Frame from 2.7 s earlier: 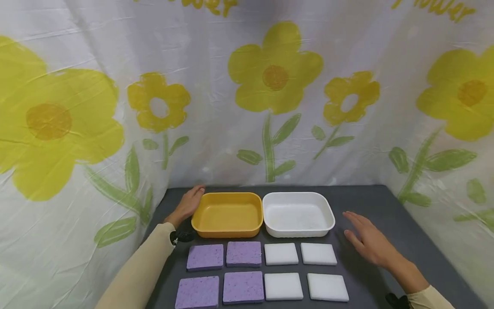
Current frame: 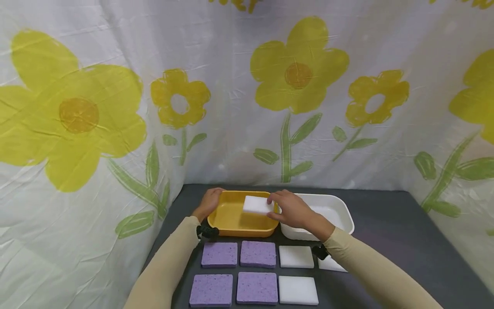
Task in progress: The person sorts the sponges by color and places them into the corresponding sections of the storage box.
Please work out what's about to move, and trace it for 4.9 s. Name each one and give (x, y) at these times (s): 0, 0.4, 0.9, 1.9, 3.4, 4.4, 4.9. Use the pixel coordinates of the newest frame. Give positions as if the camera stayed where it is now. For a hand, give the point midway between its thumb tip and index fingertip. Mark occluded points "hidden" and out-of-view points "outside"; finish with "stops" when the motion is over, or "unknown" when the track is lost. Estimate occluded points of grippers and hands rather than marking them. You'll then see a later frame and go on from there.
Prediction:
white rectangular sponge: (258, 205) (243, 206) (233, 211) (228, 213) stops
right hand: (264, 210) (248, 209) (238, 214) (234, 215) (300, 191) (346, 237) (343, 257)

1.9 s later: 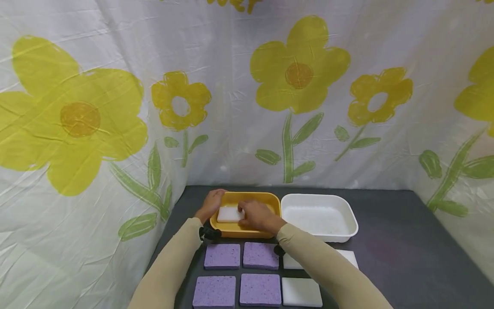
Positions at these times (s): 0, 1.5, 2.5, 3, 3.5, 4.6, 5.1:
white rectangular sponge: (348, 257) (348, 257) (348, 257) (348, 257) (336, 264) (338, 255) (315, 228)
right hand: (236, 216) (302, 192) (349, 238) (347, 258) (344, 264) (346, 252) (323, 225)

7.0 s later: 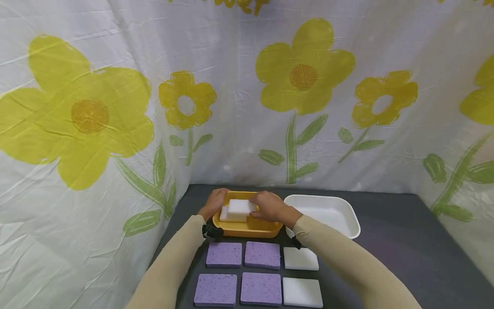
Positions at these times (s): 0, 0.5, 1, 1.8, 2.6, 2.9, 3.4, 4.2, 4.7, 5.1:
right hand: (246, 209) (239, 212) (237, 214) (236, 212) (261, 217) (276, 220) (302, 240) (311, 289) (308, 293) (309, 293)

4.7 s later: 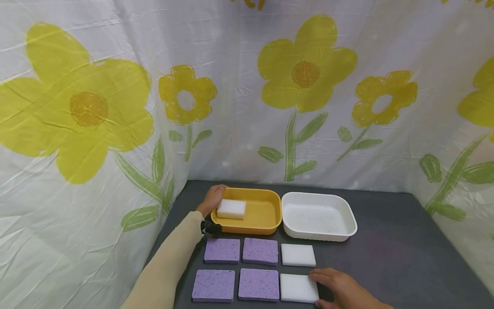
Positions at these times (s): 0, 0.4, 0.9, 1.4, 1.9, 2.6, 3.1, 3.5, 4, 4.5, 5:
white rectangular sponge: (299, 288) (301, 289) (301, 266) (294, 234) (284, 219) (268, 207) (260, 212) stops
right hand: (306, 289) (306, 289) (307, 268) (301, 238) (291, 220) (274, 208) (266, 213) (265, 214) (265, 216) (264, 211) (273, 211)

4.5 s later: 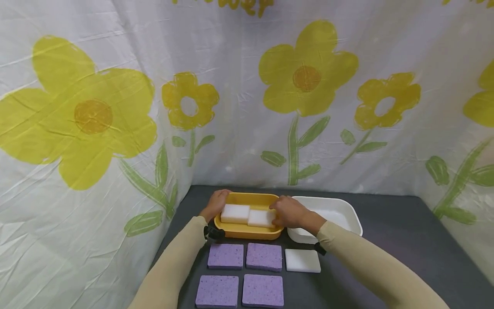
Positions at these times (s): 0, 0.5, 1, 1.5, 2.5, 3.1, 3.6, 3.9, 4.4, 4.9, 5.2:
white rectangular sponge: (303, 261) (303, 261) (303, 261) (303, 261) (303, 261) (303, 260) (302, 260) (303, 259) (305, 259) (307, 245) (306, 237)
right hand: (268, 216) (276, 215) (292, 230) (302, 246) (307, 261) (304, 261) (304, 261) (305, 259) (308, 258) (311, 244) (309, 235)

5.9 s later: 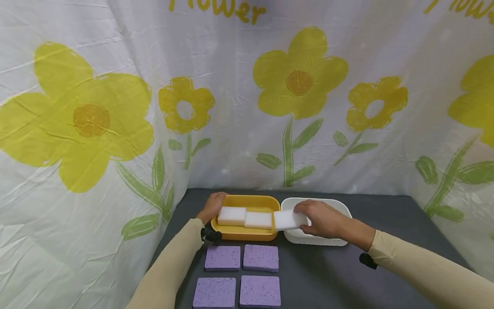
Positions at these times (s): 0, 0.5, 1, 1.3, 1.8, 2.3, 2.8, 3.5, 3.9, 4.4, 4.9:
white rectangular sponge: (290, 220) (275, 213) (265, 211) (261, 216) stops
left hand: (222, 194) (222, 194) (222, 194) (223, 194) (223, 194) (222, 194) (223, 194) (223, 195) (223, 194) (221, 190) (208, 180)
right hand: (293, 219) (277, 212) (266, 212) (263, 215) (262, 218) (262, 219) (261, 219) (261, 218) (275, 208) (307, 199) (323, 197)

